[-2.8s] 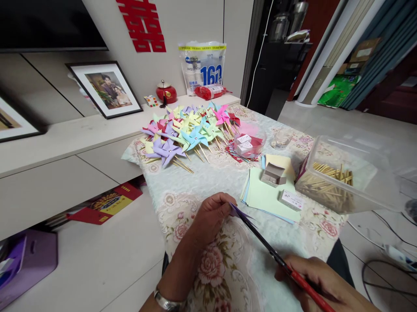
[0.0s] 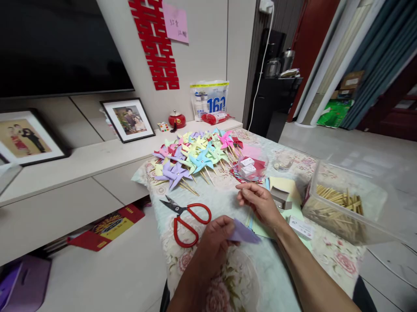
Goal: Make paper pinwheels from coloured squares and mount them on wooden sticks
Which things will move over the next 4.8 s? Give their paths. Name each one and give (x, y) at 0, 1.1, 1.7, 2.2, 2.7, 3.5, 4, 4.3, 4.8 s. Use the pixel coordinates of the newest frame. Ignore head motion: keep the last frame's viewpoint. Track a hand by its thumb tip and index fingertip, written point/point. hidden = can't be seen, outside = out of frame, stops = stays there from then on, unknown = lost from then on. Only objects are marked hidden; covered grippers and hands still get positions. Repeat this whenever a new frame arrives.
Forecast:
purple paper square: (242, 232) (238, 207) (239, 195) (232, 196) (232, 199) (230, 201) (230, 200) (229, 200) (233, 204)
left hand: (236, 222)/(236, 227) (234, 199)/(234, 198) (228, 195)/(232, 199) (237, 201)/(233, 193) (239, 198)/(234, 193) (234, 199)/(227, 194) (233, 198)/(227, 192) (231, 199)/(225, 193) (236, 202)/(231, 195)
right hand: (241, 189)/(236, 187) (240, 202)/(235, 196) (242, 192)/(245, 196) (237, 198)/(239, 199) (236, 199)/(234, 194) (238, 198)/(237, 193) (240, 197)/(239, 191) (239, 199)/(238, 183) (241, 193)/(242, 174)

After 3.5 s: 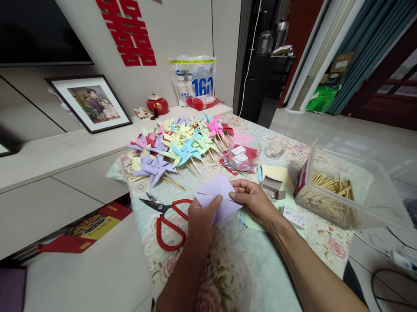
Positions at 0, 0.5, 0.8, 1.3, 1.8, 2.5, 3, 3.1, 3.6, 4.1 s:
purple paper square: (219, 198) (219, 196) (219, 197) (222, 200) (227, 189) (216, 193) (211, 192) (210, 192) (210, 192) (214, 192)
left hand: (223, 195)/(216, 190) (222, 195)/(216, 187) (221, 196)/(214, 188) (226, 199)/(221, 191) (222, 195)/(224, 191) (219, 193)/(215, 189) (216, 192)/(212, 186) stops
right hand: (228, 195)/(227, 189) (230, 194)/(229, 186) (229, 195)/(228, 177) (231, 189)/(233, 166) (234, 184)/(239, 168) (229, 189)/(238, 165) (227, 198)/(217, 201) (226, 199)/(217, 202) (223, 203)/(215, 205) (229, 195)/(223, 200)

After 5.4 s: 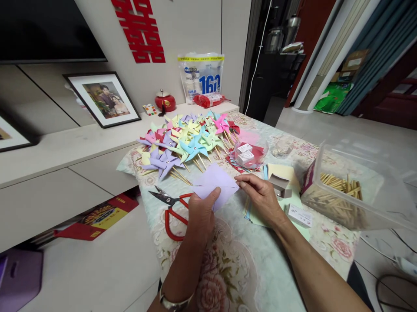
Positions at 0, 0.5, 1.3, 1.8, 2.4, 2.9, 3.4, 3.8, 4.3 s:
purple paper square: (216, 186) (218, 186) (220, 188) (222, 189) (222, 188) (218, 183) (232, 178) (237, 179) (226, 179)
left hand: (221, 188)/(215, 184) (223, 189)/(217, 184) (225, 189)/(224, 185) (229, 189)/(226, 186) (228, 189)/(225, 181) (223, 185)/(221, 179) (230, 190)/(221, 194) (232, 190)/(223, 194) (230, 188)/(229, 181)
right hand: (240, 183)/(235, 180) (243, 181)/(238, 176) (236, 188)/(236, 171) (237, 185)/(238, 170) (238, 185)/(238, 174) (237, 185)/(235, 175) (244, 180)/(247, 188) (252, 179)/(247, 178) (228, 195)/(225, 194)

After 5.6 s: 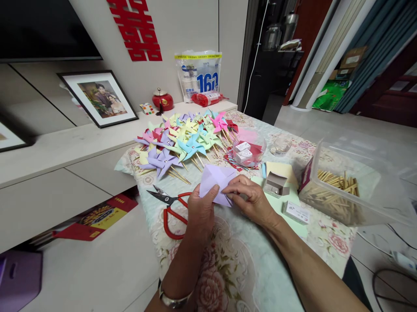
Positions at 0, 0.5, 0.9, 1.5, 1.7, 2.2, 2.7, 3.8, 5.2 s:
purple paper square: (218, 184) (218, 183) (221, 184) (225, 185) (225, 184) (226, 187) (237, 202) (231, 191) (222, 190)
left hand: (220, 186)/(214, 180) (220, 186)/(217, 182) (224, 188)/(220, 186) (226, 189)/(225, 188) (226, 189)/(224, 188) (227, 189)/(220, 185) (238, 203)/(233, 192) (234, 193)/(232, 186) (227, 191)/(224, 187)
right hand: (229, 193)/(221, 193) (226, 196)/(225, 199) (229, 192)/(230, 196) (230, 192)/(233, 197) (231, 192)/(233, 197) (238, 182)/(240, 186) (239, 196)/(232, 175) (232, 189)/(233, 168) (233, 201)/(229, 202)

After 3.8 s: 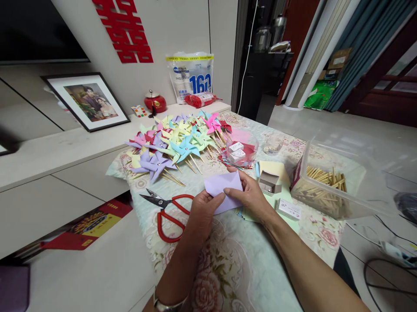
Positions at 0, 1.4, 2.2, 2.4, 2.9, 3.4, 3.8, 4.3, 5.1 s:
purple paper square: (224, 192) (215, 190) (217, 191) (218, 192) (218, 191) (218, 192) (228, 203) (230, 205) (235, 185)
left hand: (227, 193)/(225, 186) (220, 192)/(217, 188) (224, 195)/(221, 190) (223, 194)/(220, 191) (224, 196)/(221, 192) (224, 197)/(223, 193) (229, 207)/(230, 204) (226, 209)/(230, 206) (229, 180)/(234, 184)
right hand: (225, 189)/(227, 168) (226, 202)/(222, 203) (227, 196)/(230, 200) (228, 196)/(230, 201) (227, 196)/(229, 201) (226, 194)/(232, 198) (232, 192)/(225, 172) (230, 207)/(220, 179) (238, 187)/(234, 168)

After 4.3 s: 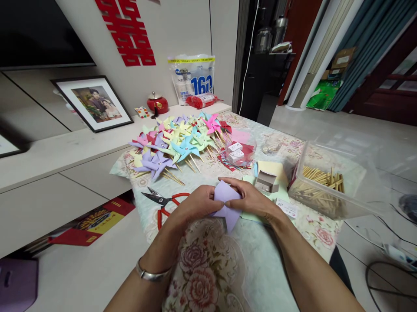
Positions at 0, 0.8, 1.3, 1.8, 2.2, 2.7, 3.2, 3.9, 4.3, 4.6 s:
purple paper square: (227, 204) (232, 184) (224, 187) (213, 186) (213, 187) (216, 189) stops
left hand: (223, 207)/(227, 204) (226, 179)/(231, 183) (227, 188)/(224, 184) (214, 186)/(213, 185) (218, 188)/(216, 186) (222, 191)/(220, 189) stops
right hand: (227, 205)/(218, 178) (234, 185)/(231, 167) (228, 188)/(225, 175) (228, 189)/(224, 182) (224, 196)/(222, 197) (226, 194)/(229, 198) (227, 194)/(229, 197) (225, 193)/(227, 196) (227, 195)/(229, 198) (227, 195)/(230, 198)

